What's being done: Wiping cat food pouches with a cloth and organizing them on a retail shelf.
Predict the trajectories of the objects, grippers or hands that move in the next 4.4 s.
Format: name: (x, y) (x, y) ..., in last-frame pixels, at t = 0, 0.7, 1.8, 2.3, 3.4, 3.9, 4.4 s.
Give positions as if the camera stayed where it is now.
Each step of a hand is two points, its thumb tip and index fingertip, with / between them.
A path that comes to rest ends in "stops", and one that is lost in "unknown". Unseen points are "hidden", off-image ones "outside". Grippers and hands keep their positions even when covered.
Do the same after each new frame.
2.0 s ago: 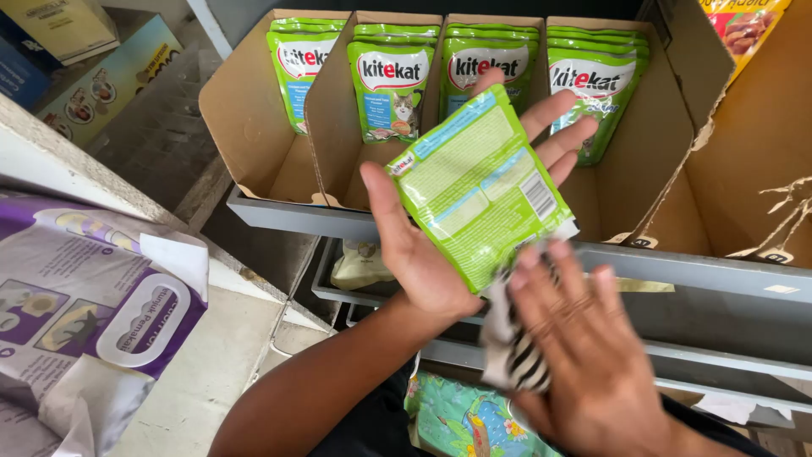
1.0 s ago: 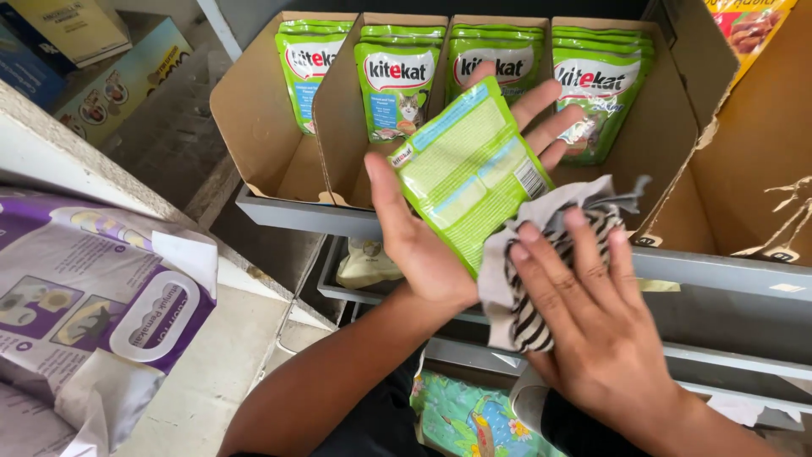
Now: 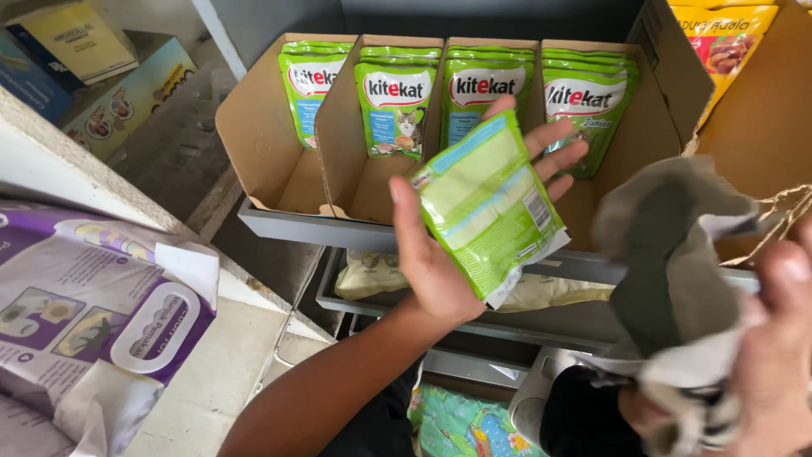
green Kitekat Junior pouch: (490, 206) (545, 245) hidden (578, 237) (596, 251) outside (482, 3)
black-and-white striped cloth: (672, 292) (586, 271) (589, 270) (608, 266) (638, 336) (576, 325) (545, 302)
left hand: (398, 176)/(514, 96) (531, 223)/(606, 212) (541, 229)/(613, 225) (589, 271)/(641, 199) (567, 247)/(574, 224) (469, 6)/outside outside
right hand: (768, 274)/(775, 227) (546, 325)/(573, 220) (544, 307)/(580, 214) (572, 289)/(631, 201) (604, 324)/(613, 286) (555, 348)/(546, 295) (522, 325)/(540, 247)

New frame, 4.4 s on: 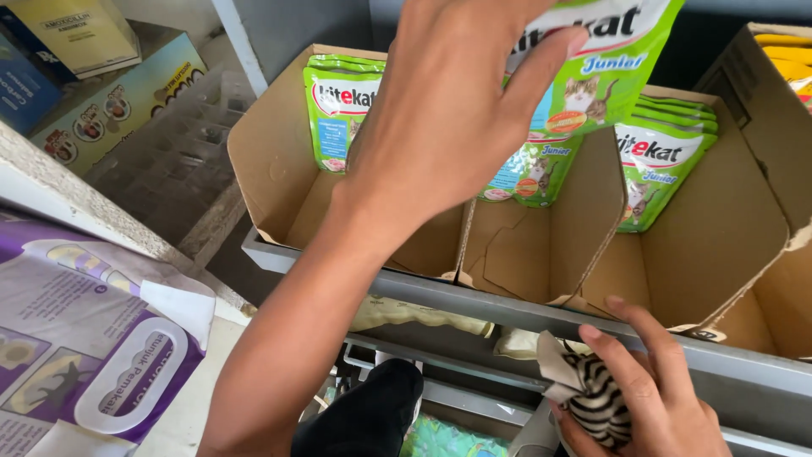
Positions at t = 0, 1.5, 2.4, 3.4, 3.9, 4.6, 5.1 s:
green Kitekat Junior pouch: (586, 66) hidden (530, 152) (525, 133) stops
black-and-white striped cloth: (590, 394) (561, 383) (572, 390) (576, 397) (534, 326) (527, 310) (526, 308)
left hand: (568, 42)/outside (576, 135)/(588, 127) (536, 235)/(525, 230) (632, 261)/(625, 246) outside/(802, 225) outside outside
right hand: (557, 412)/(591, 331) (541, 404)/(545, 319) (540, 399)/(552, 306) (541, 404)/(557, 321) (530, 347)/(551, 272) (543, 297)/(530, 264) (549, 290)/(531, 259)

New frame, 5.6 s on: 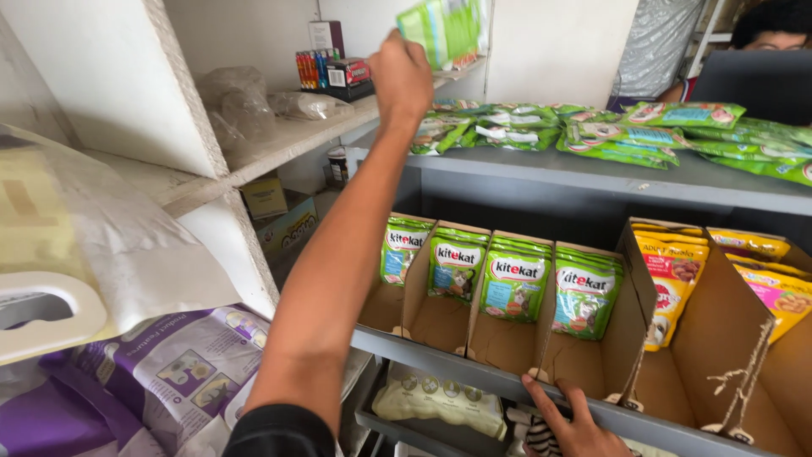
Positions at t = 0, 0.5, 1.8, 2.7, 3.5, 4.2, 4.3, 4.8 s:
green Kitekat Junior pouch: (443, 30) (626, 286) (595, 373) (602, 384) (605, 380) (599, 378) (619, 388) (585, 372)
black-and-white striped cloth: (539, 434) (664, 441) outside (609, 438) (603, 446) (613, 438) (611, 447) (615, 425)
left hand: (409, 49)/(417, 44) (554, 308)/(565, 272) (570, 370)/(574, 345) (543, 335)/(640, 336) (570, 362)/(651, 367) (566, 356)/(647, 369) (577, 370)/(646, 382) (571, 407)/(578, 381)
right hand: (528, 440)/(528, 384) (701, 399)/(640, 395) (656, 449)/(651, 443) outside/(551, 423) outside/(564, 451) outside/(565, 420) outside/(555, 427) outside/(593, 397)

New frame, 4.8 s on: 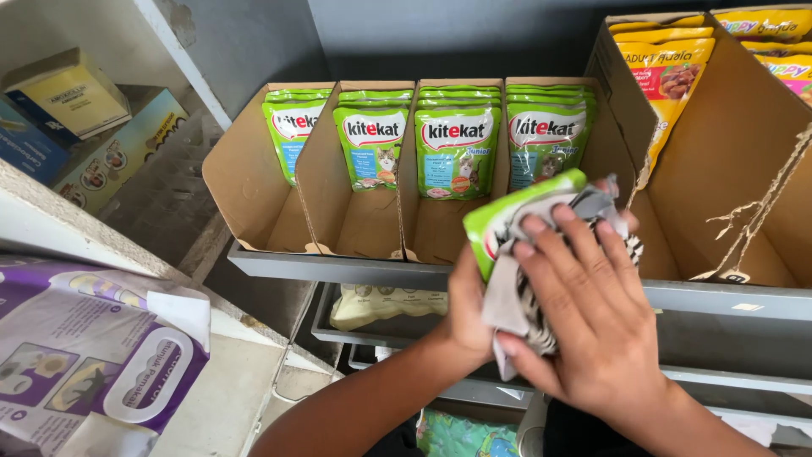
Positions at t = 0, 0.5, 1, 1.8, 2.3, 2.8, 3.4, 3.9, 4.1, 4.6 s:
green Kitekat Junior pouch: (520, 218) (534, 232) (557, 226) (509, 242) (524, 260) (521, 255) (534, 236) (541, 232) (544, 235) (506, 263)
black-and-white striped cloth: (552, 273) (565, 284) (557, 291) (560, 279) (582, 277) (572, 286) (552, 296) (556, 288) (558, 295) (568, 283)
left hand: (506, 263)/(514, 231) (511, 241)/(616, 195) (508, 241)/(578, 233) (496, 242)/(543, 231) (489, 219)/(569, 217) (480, 206)/(578, 199) (494, 200)/(585, 182) (503, 229)/(552, 237) (499, 241)/(537, 229) (475, 232)/(539, 227)
right hand: (495, 328)/(523, 245) (494, 353)/(519, 267) (490, 357)/(501, 274) (500, 327)/(521, 249) (532, 313)/(560, 241) (523, 326)/(544, 252) (497, 354)/(503, 276) (507, 341)/(505, 266) (508, 353)/(507, 276) (516, 330)/(525, 256)

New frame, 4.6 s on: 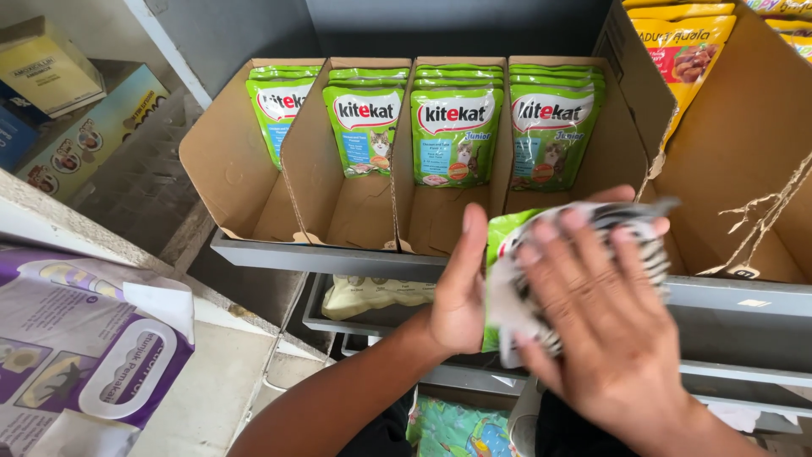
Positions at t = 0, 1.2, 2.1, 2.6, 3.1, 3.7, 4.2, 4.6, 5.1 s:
green Kitekat Junior pouch: (507, 254) (512, 245) (493, 232) (535, 243) (530, 229) (537, 223) (532, 238) (526, 238) (518, 237)
black-and-white striped cloth: (574, 277) (572, 295) (558, 318) (581, 287) (561, 294) (555, 297) (565, 300) (573, 284) (567, 293)
left hand: (475, 221)/(544, 216) (446, 192)/(570, 161) (423, 219)/(494, 175) (463, 188)/(579, 161) (490, 205)/(579, 161) (494, 218)/(592, 178) (499, 221)/(610, 188) (500, 226)/(600, 177) (485, 207)/(582, 167)
right hand: (517, 325)/(530, 247) (521, 333)/(540, 261) (502, 373)/(517, 297) (544, 334)/(568, 254) (507, 353)/(508, 268) (508, 363)/(501, 290) (519, 385)/(521, 292) (516, 358)/(521, 273) (512, 365)/(514, 284)

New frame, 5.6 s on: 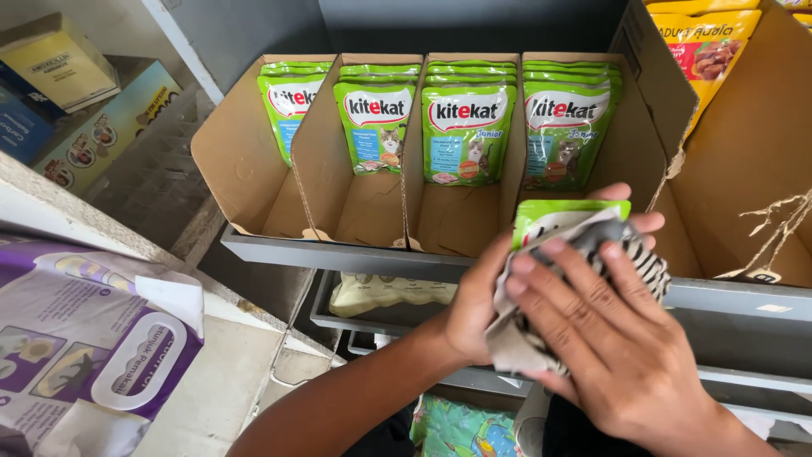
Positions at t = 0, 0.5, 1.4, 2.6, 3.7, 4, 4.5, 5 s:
green Kitekat Junior pouch: (565, 221) (534, 246) (550, 232) (521, 223) (519, 248) (517, 243) (528, 248) (535, 241)
black-and-white striped cloth: (574, 289) (585, 278) (574, 292) (550, 315) (586, 281) (569, 308) (580, 291) (560, 322)
left hand: (522, 228)/(620, 196) (533, 234)/(596, 213) (553, 262)/(636, 224) (486, 210)/(570, 142) (490, 224)/(573, 156) (477, 225)/(534, 205) (503, 231)/(572, 186) (484, 245)/(517, 231)
right hand: (522, 362)/(523, 280) (532, 329)/(554, 248) (522, 366)/(522, 281) (500, 395)/(486, 316) (536, 330)/(553, 259) (517, 363)/(527, 283) (528, 347)/(543, 269) (508, 379)/(513, 300)

